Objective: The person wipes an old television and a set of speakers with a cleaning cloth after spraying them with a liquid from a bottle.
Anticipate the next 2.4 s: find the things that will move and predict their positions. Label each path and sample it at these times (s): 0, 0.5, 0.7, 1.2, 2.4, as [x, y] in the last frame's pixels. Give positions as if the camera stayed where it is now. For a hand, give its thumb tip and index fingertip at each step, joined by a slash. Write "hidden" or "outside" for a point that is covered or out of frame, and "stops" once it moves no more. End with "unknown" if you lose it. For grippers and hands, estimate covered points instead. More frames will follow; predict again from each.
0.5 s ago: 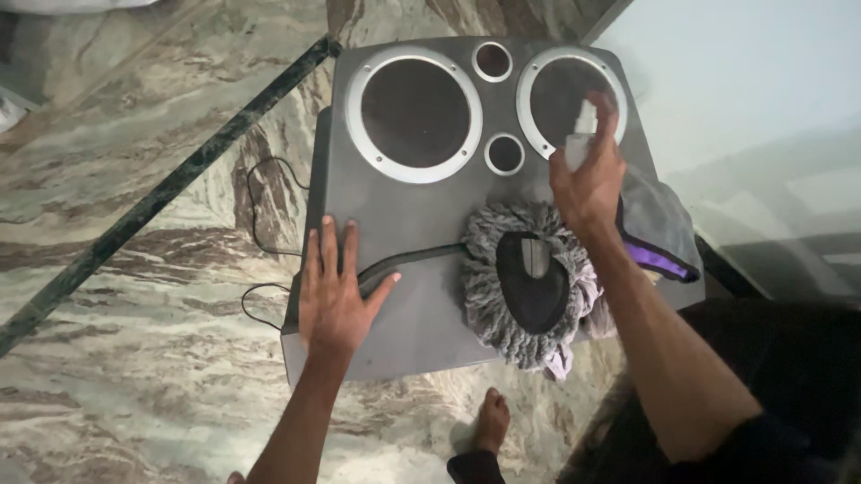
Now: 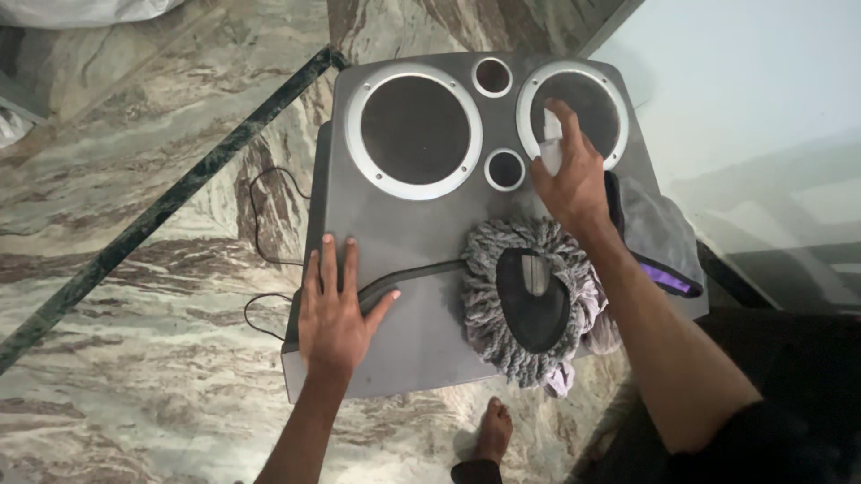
small white spray bottle: [550, 148] [527, 161] [530, 155] [621, 118] [419, 303]
left hand: [396, 293]/[349, 240] [397, 295]/[349, 241] [397, 293]/[350, 240] [397, 293]/[349, 239] [378, 312]/[321, 249]
right hand: [535, 162]/[549, 102] [514, 173]/[523, 116] [520, 172]/[537, 110] [600, 127]/[628, 76] [395, 316]/[420, 281]

